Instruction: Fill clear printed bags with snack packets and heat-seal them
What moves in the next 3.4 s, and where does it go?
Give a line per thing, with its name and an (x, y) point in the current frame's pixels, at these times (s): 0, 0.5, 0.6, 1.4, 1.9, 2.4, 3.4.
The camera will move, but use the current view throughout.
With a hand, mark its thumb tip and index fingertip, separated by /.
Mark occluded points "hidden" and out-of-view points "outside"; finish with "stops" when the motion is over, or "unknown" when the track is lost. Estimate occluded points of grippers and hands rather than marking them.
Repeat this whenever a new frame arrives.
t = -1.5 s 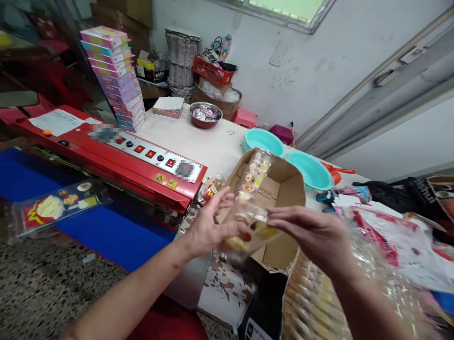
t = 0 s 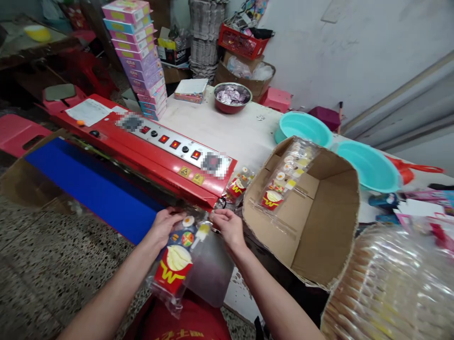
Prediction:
clear bag of fries-shaped snacks: (180, 257) (145, 211) (145, 211) (145, 211) hidden hidden hidden
clear bag of fries-shaped snacks: (276, 190) (281, 186) (288, 183) (236, 271) (223, 276) (205, 277) (136, 213)
clear bag of fries-shaped snacks: hidden hidden hidden (280, 197) (280, 197) (280, 197) (283, 186)
left hand: (187, 215)/(182, 211) (171, 214)/(156, 201) (196, 228)/(189, 214) (232, 241)/(231, 231) (227, 238)/(228, 223) (214, 219)/(209, 221) (171, 216)/(155, 201)
right hand: (210, 215)/(216, 213) (263, 194)/(292, 196) (267, 195)/(300, 196) (257, 235)/(255, 237) (243, 233)/(242, 235) (226, 236)/(228, 235) (263, 196)/(292, 197)

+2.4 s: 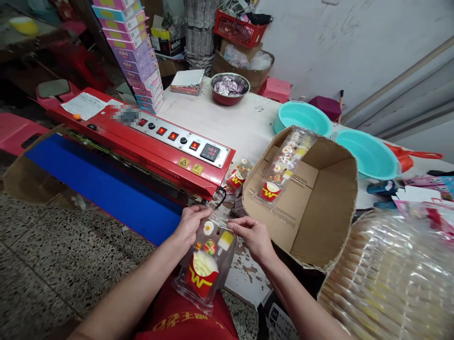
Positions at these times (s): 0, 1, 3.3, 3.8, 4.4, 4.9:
clear bag of fries-shaped snacks: (207, 260) (139, 203) hidden hidden hidden hidden
clear bag of fries-shaped snacks: (274, 184) (284, 175) (123, 197) (123, 197) (123, 197) hidden
clear bag of fries-shaped snacks: hidden hidden (300, 150) (279, 218) (204, 260) (184, 236)
left hand: (215, 208)/(211, 210) (173, 205)/(158, 192) unknown
right hand: (227, 223)/(229, 223) (264, 187)/(294, 187) (274, 169)/(306, 168) (267, 228)/(299, 197) (223, 223)/(226, 222) (217, 195)/(224, 193)

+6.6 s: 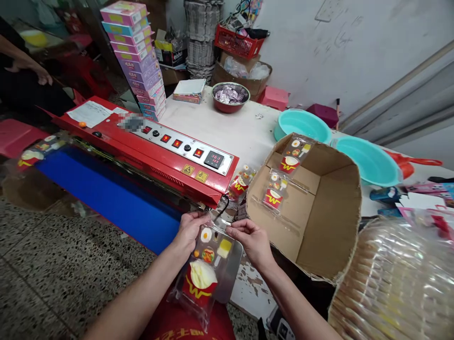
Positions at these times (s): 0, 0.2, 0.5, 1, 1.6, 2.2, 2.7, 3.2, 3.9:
clear bag of fries-shaped snacks: (205, 267) (203, 264) (177, 244) (121, 208) (121, 208) (121, 208) hidden hidden hidden
clear bag of fries-shaped snacks: (275, 191) (275, 191) (275, 191) (287, 180) (252, 266) (203, 269) (166, 223) (135, 185) hidden
clear bag of fries-shaped snacks: (293, 157) (293, 157) (293, 157) (293, 157) (293, 157) (293, 157) (286, 172) (295, 171) (255, 262)
left hand: (215, 214)/(209, 216) (207, 213)/(203, 213) (177, 208)/(173, 204) unknown
right hand: (228, 227)/(232, 227) (223, 219)/(229, 218) (247, 194)/(251, 194) (270, 196)/(300, 191) (274, 233)/(273, 218) (226, 223)/(231, 220) (274, 180)/(287, 180) (282, 184)/(312, 180) (305, 235)/(299, 229)

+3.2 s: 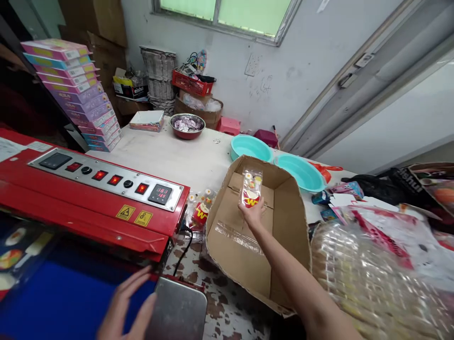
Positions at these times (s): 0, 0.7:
clear bag of fries-shaped snacks: (250, 190) (211, 324)
left hand: (163, 291)/(158, 270) outside/(215, 286)
right hand: (239, 205)/(263, 197) (249, 276)/(247, 265)

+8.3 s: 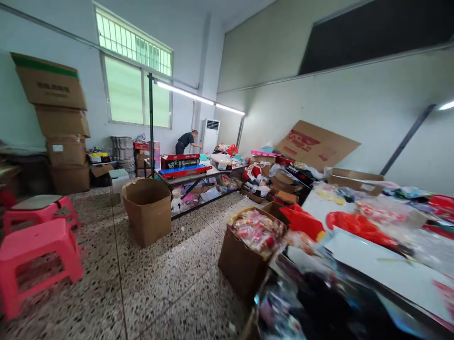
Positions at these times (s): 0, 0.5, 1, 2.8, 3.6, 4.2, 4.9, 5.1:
clear pack of fries-shaped snacks: hidden hidden hidden hidden (220, 151) (213, 159) (210, 162) (211, 162)

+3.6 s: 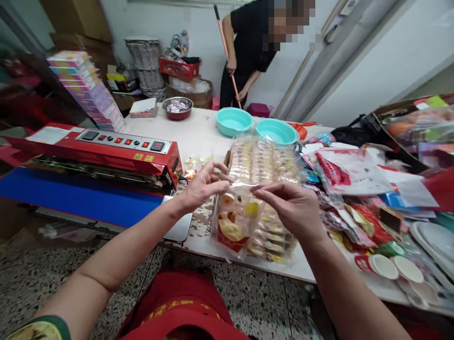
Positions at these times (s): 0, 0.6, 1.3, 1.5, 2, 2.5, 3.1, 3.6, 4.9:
clear pack of fries-shaped snacks: (234, 222) (161, 221) (158, 216) (156, 219) (165, 220) (174, 213) (171, 210) (170, 206) (176, 213)
box of stacked clear snack bags: (264, 194) (264, 194) (259, 187) (249, 185) stops
empty clear plastic bag: hidden hidden hidden hidden hidden (120, 226) (115, 218) stops
left hand: (230, 185)/(230, 179) (162, 212)/(168, 204) (161, 205)/(166, 202) (158, 210)/(166, 205) (148, 220)/(156, 212) (132, 213)/(132, 206) (169, 211)/(171, 204) (172, 197)/(174, 200) (171, 213)/(180, 205)
right hand: (256, 193)/(259, 195) (188, 188)/(187, 194) (219, 215)/(218, 213) (200, 204)/(199, 204) (187, 207)/(195, 207) (193, 202)/(200, 200) (182, 204)/(183, 204) (175, 203)/(178, 204) (185, 205)/(199, 199)

